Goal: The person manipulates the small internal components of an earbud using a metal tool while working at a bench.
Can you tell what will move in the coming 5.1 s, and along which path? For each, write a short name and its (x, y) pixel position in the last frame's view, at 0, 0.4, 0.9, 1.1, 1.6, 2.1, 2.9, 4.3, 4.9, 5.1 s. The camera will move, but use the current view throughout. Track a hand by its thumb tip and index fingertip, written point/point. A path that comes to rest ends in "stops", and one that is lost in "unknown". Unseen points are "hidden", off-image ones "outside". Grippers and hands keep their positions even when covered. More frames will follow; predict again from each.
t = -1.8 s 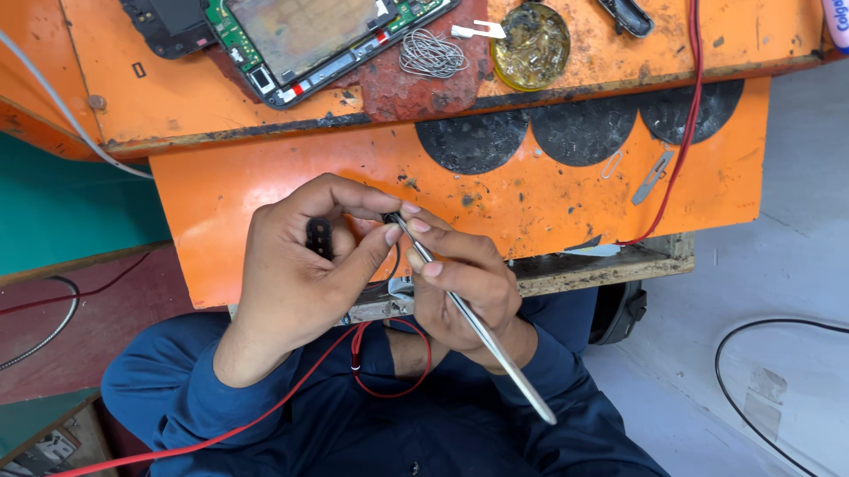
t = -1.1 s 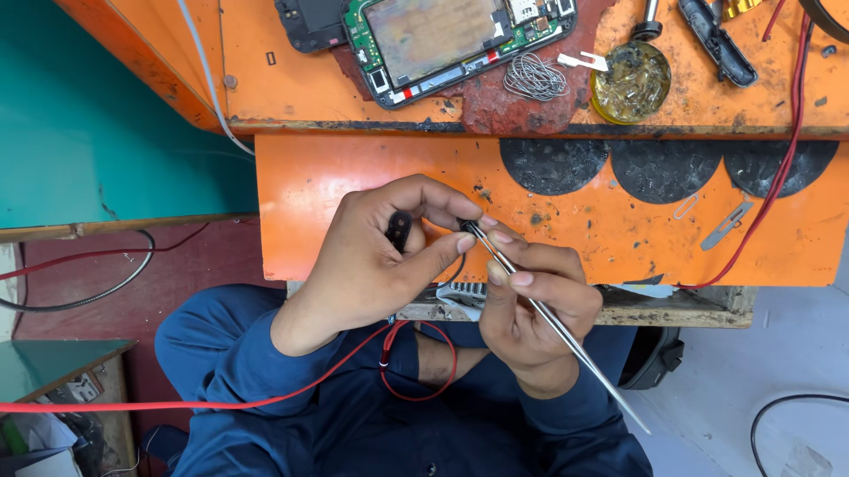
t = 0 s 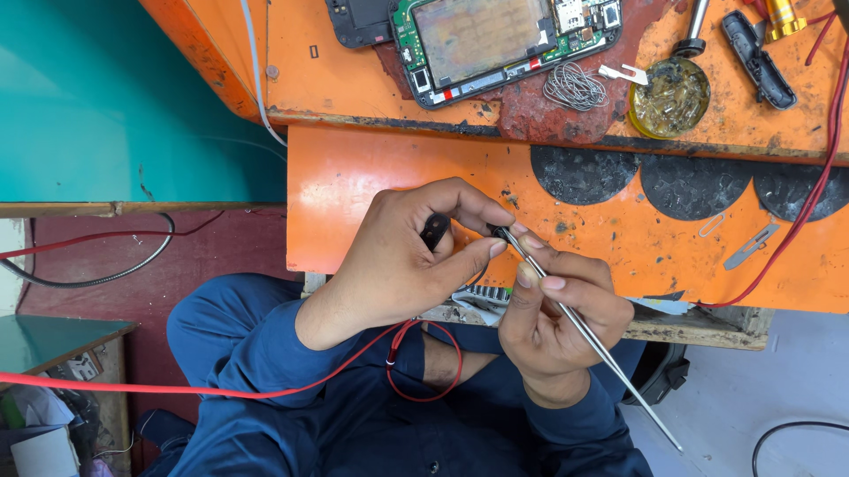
long metal tweezers: (589, 337) (590, 340) (600, 344) (599, 345) (610, 344) (603, 341) (603, 335) (605, 331) (605, 324) (604, 324)

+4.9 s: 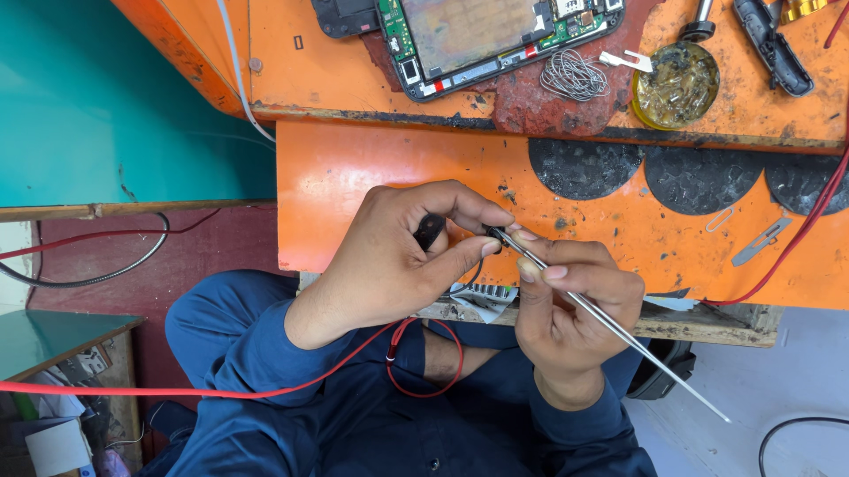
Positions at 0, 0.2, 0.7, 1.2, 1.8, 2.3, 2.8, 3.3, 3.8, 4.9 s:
long metal tweezers: (610, 325) (609, 325) (610, 321) (631, 323) (655, 320) (699, 366) (726, 319) (636, 327) (591, 339) (682, 309)
black wired earbud, opened: (492, 232) (493, 232) (494, 230) (496, 233) (500, 241) (499, 238) (499, 236) (501, 246) stops
left hand: (483, 247)/(499, 219) (482, 246)/(499, 219) (487, 244)/(501, 216) (491, 249)/(504, 220) (489, 251)/(505, 225) (490, 253)/(502, 224) (492, 258)/(501, 223) (487, 263)/(505, 235) (492, 265)/(502, 234) (497, 275)/(507, 238)
right hand: (524, 264)/(566, 266) (525, 265)/(563, 266) (524, 261)/(565, 262) (545, 271)/(595, 269) (566, 274)/(614, 276) (638, 339)/(678, 323) (677, 295)/(700, 287) (528, 273)/(577, 249) (506, 263)/(533, 269) (565, 261)/(607, 239)

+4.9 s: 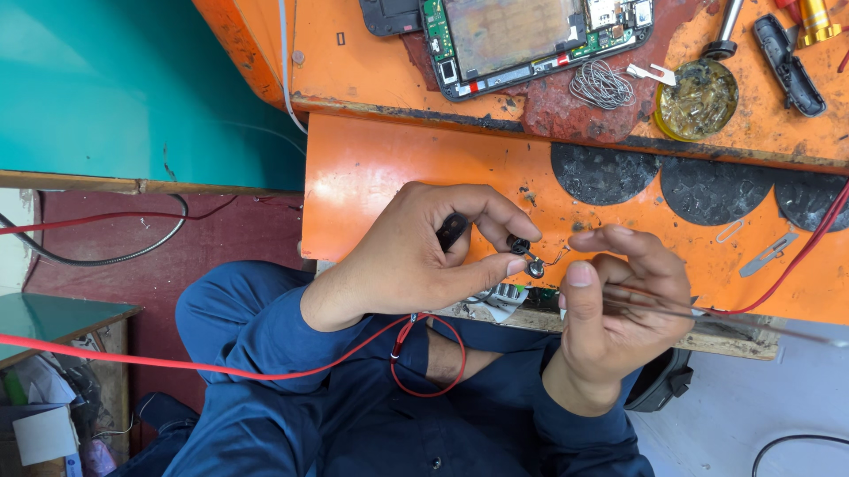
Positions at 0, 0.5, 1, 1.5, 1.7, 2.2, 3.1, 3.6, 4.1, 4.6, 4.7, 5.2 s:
long metal tweezers: (690, 313) (692, 320) (713, 318) (718, 316) (716, 316) (716, 314) (713, 313) (685, 306) (673, 297) (620, 234) (615, 232) (628, 240)
black wired earbud, opened: (519, 246) (518, 251) (517, 253) (516, 254) (515, 254) (514, 254) (514, 255) (515, 254) (510, 247) (508, 242) (506, 238) (506, 231)
left hand: (514, 271)/(525, 237) (509, 272)/(527, 244) (506, 276)/(525, 248) (504, 279)/(523, 252) (502, 278)/(521, 251) (504, 278)/(519, 250) (501, 280)/(517, 249) (500, 280)/(519, 250) (499, 272)/(515, 243) (498, 268)/(513, 236) (499, 263)/(513, 233) (499, 253)/(511, 221)
right hand: (578, 263)/(620, 244) (564, 269)/(579, 259) (576, 270)/(593, 260) (579, 271)/(591, 267) (579, 269)/(591, 265) (574, 276)/(588, 267) (572, 277)/(589, 270) (577, 280)/(594, 275) (583, 285)/(624, 242) (637, 259)/(642, 250) (630, 263)/(638, 253) (454, 348)/(458, 344)

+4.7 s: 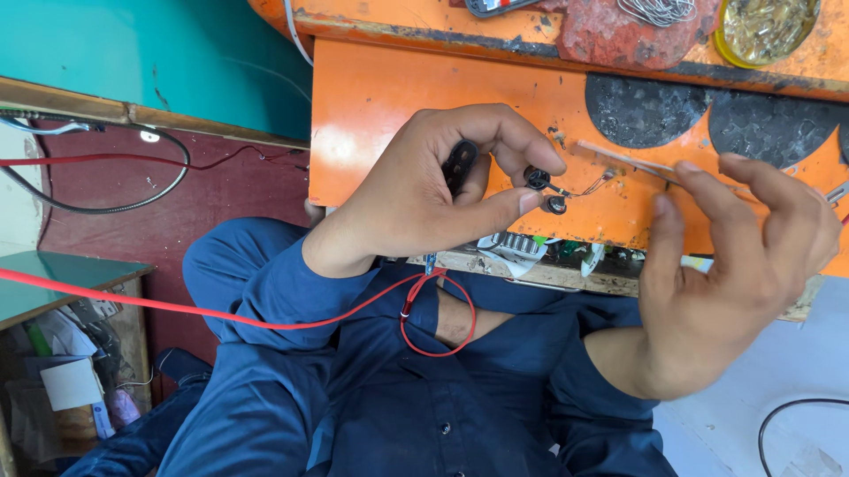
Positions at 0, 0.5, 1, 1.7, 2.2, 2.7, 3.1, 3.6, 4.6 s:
black wired earbud, opened: (537, 178) (539, 168) (532, 164) (475, 129) (487, 132) (499, 146) (513, 173) (517, 175) (529, 185)
red charging cable: (332, 321) (332, 321) (325, 329) (277, 381) (288, 358) (291, 350) (296, 345) (301, 342) (304, 345)
left hand: (528, 207)/(546, 172) (529, 194)/(544, 156) (530, 195)/(545, 153) (465, 148)/(492, 108) (470, 152)/(503, 120) (482, 163)/(519, 134) (499, 196)/(527, 175) (504, 196)/(532, 177) (521, 211)/(541, 183)
right hand: (674, 210)/(687, 197) (465, 308)/(469, 305) (465, 319)/(451, 305) (450, 258)/(456, 236) (458, 242)/(450, 218) (458, 245)/(452, 223) (460, 245)/(454, 225) (429, 253)/(453, 229) (437, 287)/(453, 263)

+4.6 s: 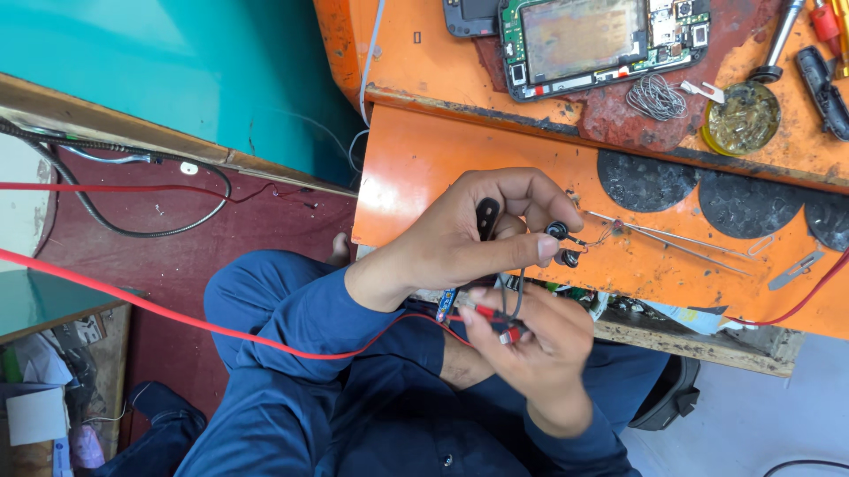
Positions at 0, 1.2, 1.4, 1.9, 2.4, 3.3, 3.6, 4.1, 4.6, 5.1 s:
black wired earbud, opened: (557, 232) (559, 235) (564, 244) (572, 246) (570, 243) (570, 242) (570, 243) (552, 242) (551, 249) (503, 338)
red charging cable: (356, 354) (350, 333) stops
left hand: (552, 251)/(565, 231) (557, 260)/(570, 233) (559, 269)/(576, 241) (562, 269)/(590, 239) (560, 258)/(586, 230) (557, 259)/(584, 232) (555, 262)/(584, 233) (553, 266)/(557, 235) (550, 271)/(565, 252) (483, 354)/(513, 348)
right hand: (466, 316)/(483, 295) (640, 301)/(661, 296) (610, 288)/(630, 266) (604, 264)/(626, 256) (586, 260)/(597, 259) (581, 260)/(592, 261) (580, 258)/(594, 260) (587, 255)/(601, 254) (478, 329)/(457, 331) (476, 249)/(459, 251)

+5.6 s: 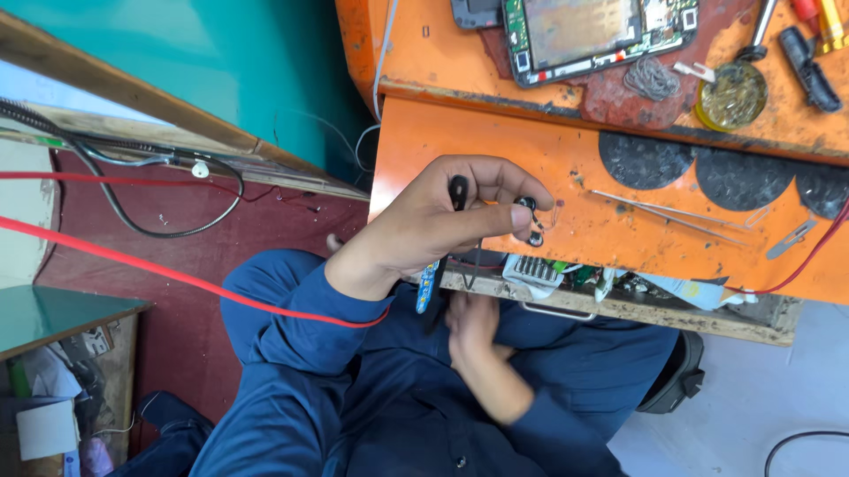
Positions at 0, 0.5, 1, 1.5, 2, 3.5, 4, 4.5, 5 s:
black wired earbud, opened: (525, 207) (510, 190) (538, 228) (535, 228) (522, 219) (521, 220) (521, 222) (518, 230) (522, 248)
left hand: (530, 223)/(548, 211) (519, 198)/(530, 191) (550, 252)/(556, 239) (555, 248)/(555, 238) (544, 241)/(544, 234) (545, 239)/(545, 237) (543, 241)/(539, 241) (546, 258)/(542, 251) (548, 281)/(539, 270)
right hand: (482, 270)/(466, 283) (602, 376)/(570, 342) (774, 251)/(705, 235) (741, 245)/(676, 232) (746, 263)/(667, 258) (573, 236)/(579, 209) (570, 238)/(577, 223) (681, 254)/(636, 236) (708, 252)/(657, 257)

